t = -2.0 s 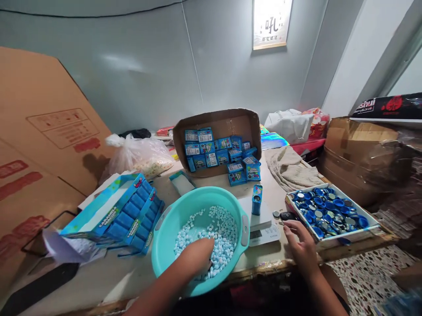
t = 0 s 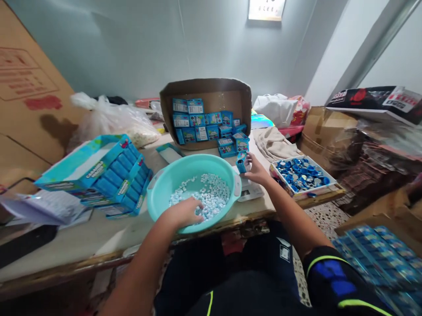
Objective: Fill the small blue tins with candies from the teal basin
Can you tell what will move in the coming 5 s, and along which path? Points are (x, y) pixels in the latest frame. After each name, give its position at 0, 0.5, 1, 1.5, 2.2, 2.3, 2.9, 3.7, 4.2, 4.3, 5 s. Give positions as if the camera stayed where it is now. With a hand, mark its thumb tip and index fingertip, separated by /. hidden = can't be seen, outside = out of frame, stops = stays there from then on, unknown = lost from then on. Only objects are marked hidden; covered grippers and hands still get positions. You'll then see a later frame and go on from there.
small blue candy tin: (242, 162) (214, 164) (252, 154) (250, 165) (251, 165) (251, 165) (248, 164) (217, 163) (235, 151) (247, 153) (250, 164)
left hand: (201, 221)/(202, 212) (203, 219)/(199, 209) (204, 222)/(203, 214) (203, 219)/(200, 218) (209, 209)/(208, 209) (210, 209)/(207, 210) (205, 177)/(204, 177) (198, 194)/(196, 189) (201, 198)/(202, 192) (203, 200)/(202, 194) (207, 209)/(203, 205)
right hand: (241, 174)/(245, 152) (225, 169)/(209, 154) (237, 166)/(257, 140) (249, 166)/(258, 151) (262, 161)/(261, 154) (265, 161)/(260, 155) (249, 168)/(257, 154) (225, 169)/(211, 153) (230, 165)/(239, 141) (236, 165)/(251, 144) (269, 186)/(277, 172)

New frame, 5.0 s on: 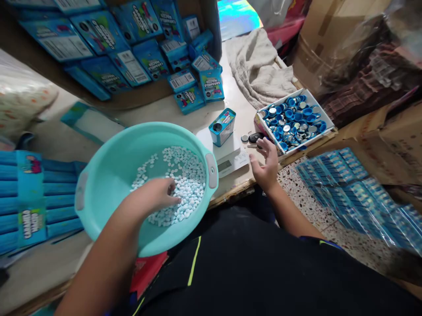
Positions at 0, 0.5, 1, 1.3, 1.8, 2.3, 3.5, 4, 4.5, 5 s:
small blue candy tin: (222, 127) (222, 127) (222, 127) (220, 138) (201, 133) outside outside outside outside outside
small blue candy tin: (189, 99) (189, 99) (189, 99) (189, 99) (189, 99) (189, 99) (189, 99) (189, 99) (189, 99) (181, 108)
left hand: (179, 200)/(173, 195) (175, 205)/(173, 202) (175, 206)/(179, 201) (177, 204)/(177, 192) outside outside outside outside unknown
right hand: (251, 156)/(261, 136) (259, 155)/(258, 146) (255, 156)/(256, 146) (222, 156)/(210, 136) (195, 138)/(174, 118) unknown

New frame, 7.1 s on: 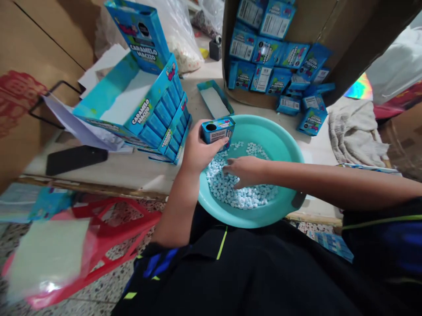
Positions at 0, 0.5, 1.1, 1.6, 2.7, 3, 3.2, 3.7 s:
small blue candy tin: (218, 131) (225, 135) (222, 135) (210, 130) hidden hidden hidden hidden
teal basin of candies: (251, 171) (251, 171) (251, 171) (251, 171) (251, 171) (249, 169) (260, 158) (411, 246)
left hand: (228, 138)/(215, 126) (231, 146)/(222, 133) (230, 144)/(220, 131) (218, 135)/(205, 124) (186, 152)/(193, 143) (211, 127)/(206, 135) (219, 106)/(210, 119) unknown
right hand: (234, 189)/(223, 175) (254, 207)/(226, 197) (264, 210)/(247, 211) (245, 195)/(235, 200) (290, 194)/(294, 170) (284, 180)/(274, 182) (297, 169)/(288, 177) outside/(373, 144)

